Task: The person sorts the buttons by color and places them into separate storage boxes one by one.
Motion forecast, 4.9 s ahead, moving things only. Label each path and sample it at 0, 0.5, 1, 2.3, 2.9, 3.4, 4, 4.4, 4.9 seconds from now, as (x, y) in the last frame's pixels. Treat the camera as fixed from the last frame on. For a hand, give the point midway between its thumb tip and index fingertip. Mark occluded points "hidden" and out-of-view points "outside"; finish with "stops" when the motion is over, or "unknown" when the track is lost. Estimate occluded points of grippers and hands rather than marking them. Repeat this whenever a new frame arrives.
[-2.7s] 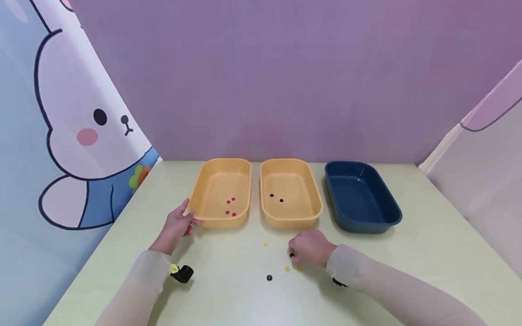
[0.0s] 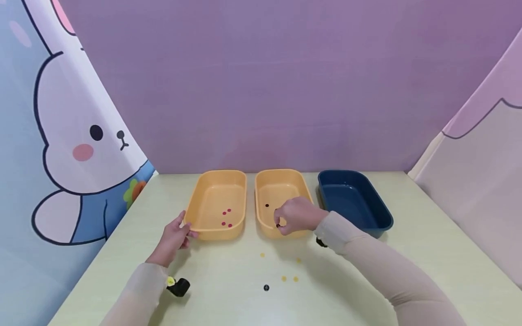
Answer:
small black button: (278, 225) (274, 216) (275, 208) (279, 191) (274, 188) (276, 189) (276, 193) (280, 192) (275, 205)
right hand: (279, 228) (274, 219) (275, 211) (279, 194) (274, 191) (277, 191) (278, 195) (282, 194) (286, 196)

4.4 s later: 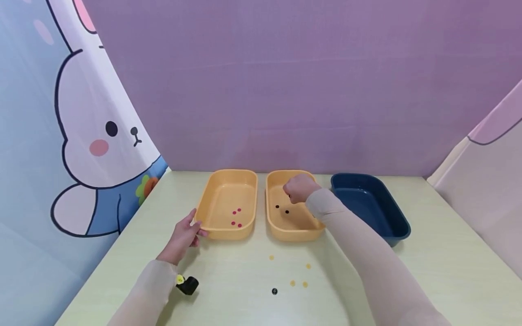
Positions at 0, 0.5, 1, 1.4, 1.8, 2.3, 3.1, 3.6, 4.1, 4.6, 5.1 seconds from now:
small black button: (290, 197) (284, 210) stops
larger black button: (274, 291) (274, 291) (274, 291) (274, 291) (274, 291) (274, 291) (274, 291) (272, 291) (271, 290) (269, 270) (268, 254)
right hand: (291, 198) (296, 201) (288, 220) (282, 238) (281, 250) (277, 272) (277, 288) (277, 288) (276, 287) (274, 269) (273, 254)

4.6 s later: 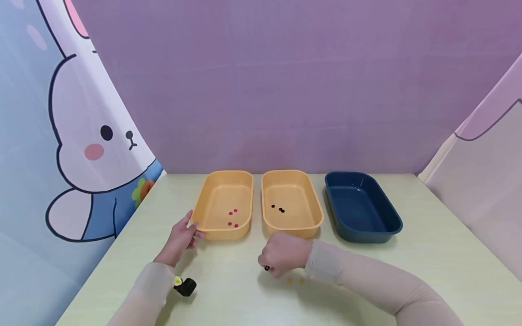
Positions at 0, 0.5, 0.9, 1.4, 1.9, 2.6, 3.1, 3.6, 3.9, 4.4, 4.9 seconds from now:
larger black button: (267, 268) (265, 253) (266, 244) (268, 235) (271, 228) (277, 213) (277, 206) (276, 203) (276, 201) (276, 203) (272, 210)
right hand: (271, 266) (270, 252) (268, 245) (270, 238) (274, 228) (278, 214) (277, 208) (277, 206) (277, 205) (277, 206) (275, 213)

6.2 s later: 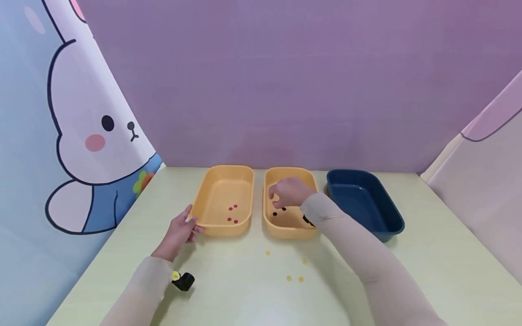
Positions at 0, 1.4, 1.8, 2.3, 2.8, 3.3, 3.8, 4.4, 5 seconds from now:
small yellow button: (268, 253) hidden hidden hidden (272, 259) (271, 259) (270, 261) (274, 247) (298, 232)
right hand: (271, 203) (278, 256) (278, 255) (278, 257) (274, 259) (273, 259) (271, 260) (277, 251) (300, 234)

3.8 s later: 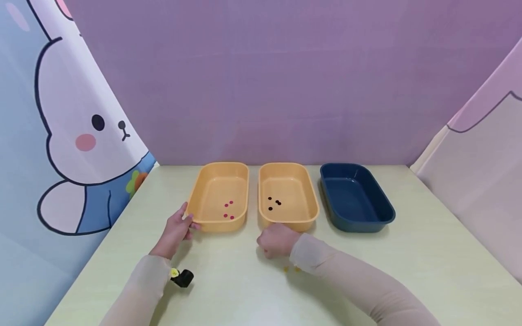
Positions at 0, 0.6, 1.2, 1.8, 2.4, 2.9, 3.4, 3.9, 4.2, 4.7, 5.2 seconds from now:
small yellow button: (266, 251) (270, 237) (292, 221) (320, 208) (334, 201) (339, 198) (345, 190) (342, 187) stops
right hand: (267, 250) (272, 240) (294, 222) (320, 208) (336, 202) (342, 200) (347, 193) (343, 189) stops

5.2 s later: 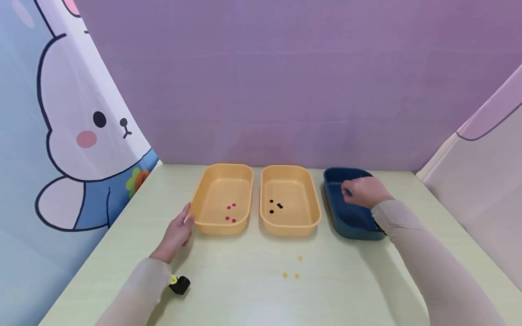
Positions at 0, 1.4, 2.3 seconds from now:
small yellow button: (344, 191) (338, 188) (337, 200)
right hand: (345, 195) (339, 192) (310, 188)

